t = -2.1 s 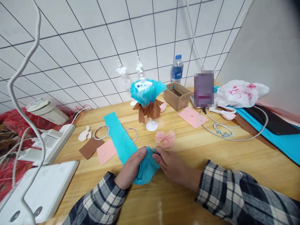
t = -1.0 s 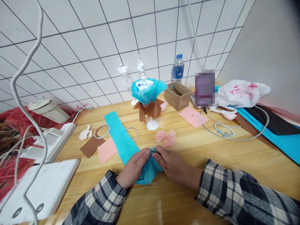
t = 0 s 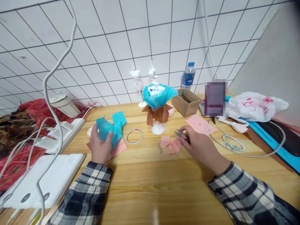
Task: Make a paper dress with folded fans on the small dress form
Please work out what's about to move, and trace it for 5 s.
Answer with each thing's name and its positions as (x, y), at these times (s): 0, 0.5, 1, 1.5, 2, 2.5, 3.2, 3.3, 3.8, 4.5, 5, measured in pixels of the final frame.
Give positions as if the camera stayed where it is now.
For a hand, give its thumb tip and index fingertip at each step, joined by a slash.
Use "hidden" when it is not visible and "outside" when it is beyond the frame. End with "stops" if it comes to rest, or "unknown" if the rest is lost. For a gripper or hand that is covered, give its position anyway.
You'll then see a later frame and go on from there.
black thread snips: (183, 135) (195, 137) stops
pink pleated paper fan: (170, 144) (170, 144) (159, 145) (144, 145) (151, 150) (157, 153) (157, 154) (157, 154) (153, 152) (156, 156) (158, 153)
tiny turquoise paper strip: (160, 149) hidden hidden hidden (158, 153) (155, 154) (155, 153) (154, 153) (154, 153) hidden hidden
left hand: (115, 133)/(100, 123) (111, 137)/(89, 127) (158, 153)/(161, 151) (145, 147)/(144, 150) (153, 150)/(150, 154) (158, 155)/(156, 155) (160, 156)/(156, 157) (159, 155)/(155, 158) (152, 152)/(154, 154) (157, 155)/(161, 152) (155, 154)/(153, 143)
right hand: (179, 139)/(180, 133) (178, 139)/(176, 132) (165, 148)/(168, 152) (166, 147)/(156, 148) (158, 155)/(157, 156) (157, 155)/(157, 156) (158, 153)/(160, 156) (157, 153)/(159, 156) (157, 156)/(157, 155) (156, 157)/(157, 154) (158, 154)/(160, 152)

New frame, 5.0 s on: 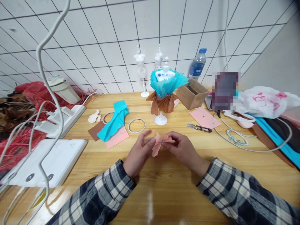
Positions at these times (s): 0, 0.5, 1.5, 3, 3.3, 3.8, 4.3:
left hand: (159, 143)/(156, 132) (160, 146)/(162, 145) (160, 143)/(160, 150) (159, 144)/(159, 145) stops

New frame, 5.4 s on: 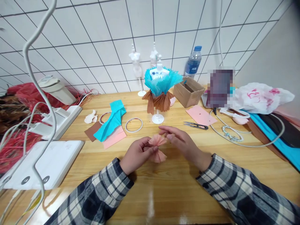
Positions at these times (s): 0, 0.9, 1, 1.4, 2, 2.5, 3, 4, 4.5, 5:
pink pleated paper fan: (158, 148) (161, 148) (161, 147) (154, 144) (152, 144) (153, 145) (155, 145) (163, 134) stops
thin white tape roll: (134, 125) (134, 125) (134, 125) (134, 125) (134, 125) (134, 125) (134, 125) (151, 134) (161, 141) (151, 135)
left hand: (160, 148)/(160, 147) (156, 151)/(157, 150) (155, 149)/(157, 148) (146, 140)/(148, 135) (158, 143)/(157, 142) (159, 144)/(159, 145) (159, 146)/(151, 138) (146, 137)/(146, 139) (155, 150)/(162, 149) (154, 147)/(158, 144)
right hand: (166, 137)/(159, 129) (159, 142)/(158, 139) (161, 137)/(158, 134) (156, 146)/(156, 150) (159, 148)/(157, 143) (156, 143)/(157, 151) (155, 147)/(156, 142) (163, 139)/(159, 126) (167, 137)/(160, 128) (159, 143)/(160, 134)

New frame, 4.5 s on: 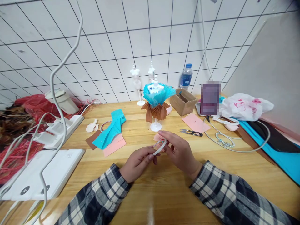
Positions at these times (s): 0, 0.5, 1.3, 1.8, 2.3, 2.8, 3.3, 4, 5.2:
thin white tape roll: (159, 148) (150, 142) (146, 145) (141, 141) (136, 137) stops
small piece of white tape: hidden hidden hidden (155, 153) (157, 149) (155, 152) (156, 150) (156, 148) (153, 150)
left hand: (153, 156)/(160, 155) (153, 154)/(157, 150) (151, 151)/(152, 151) (141, 141)/(143, 145) (140, 140)/(140, 131) (156, 153)/(155, 155) (154, 149)/(159, 148) (156, 151)/(159, 151) (154, 150)/(155, 152)
right hand: (164, 143)/(158, 135) (157, 149)/(158, 141) (159, 147)/(160, 150) (158, 157)/(156, 160) (156, 149)/(160, 152) (156, 150)/(159, 153) (158, 151)/(156, 148) (158, 148)/(157, 149) (156, 152)/(153, 150)

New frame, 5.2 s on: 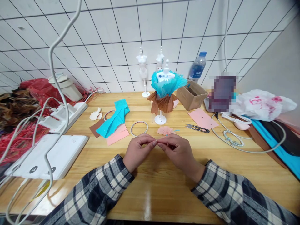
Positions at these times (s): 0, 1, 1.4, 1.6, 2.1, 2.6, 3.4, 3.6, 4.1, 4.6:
left hand: (158, 142)/(158, 145) (158, 145)/(160, 148) (158, 144)/(160, 146) (157, 143)/(160, 145) (161, 143)/(164, 143) (160, 142)/(163, 143) (157, 144)/(162, 143) (157, 143)/(162, 142) (159, 142)/(163, 143) (160, 144)/(165, 142)
right hand: (160, 144)/(156, 143) (161, 145)/(160, 146) (167, 134)/(170, 137) (173, 126)/(177, 128) (200, 88)/(197, 84) (199, 93)/(197, 89) (164, 139)/(160, 137) stops

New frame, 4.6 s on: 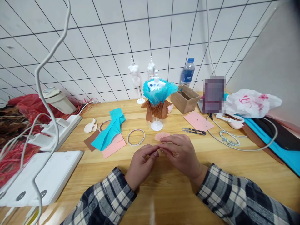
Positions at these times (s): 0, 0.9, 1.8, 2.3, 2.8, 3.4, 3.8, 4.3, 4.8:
pink pleated paper fan: (162, 137) (163, 139) (153, 148) (154, 150) (154, 152) (153, 152) (154, 155) (155, 158) (154, 154)
left hand: (158, 152)/(163, 150) (153, 147)/(154, 146) (158, 152)/(159, 152) (157, 151)/(161, 153) (157, 152)/(161, 150) (154, 151)/(159, 151) (156, 155)/(160, 152) (157, 159)/(159, 156) (157, 154)/(160, 153)
right hand: (162, 148)/(158, 146) (170, 144)/(166, 126) (163, 155)/(167, 128) (163, 154)/(161, 139) (161, 157)/(155, 151) stops

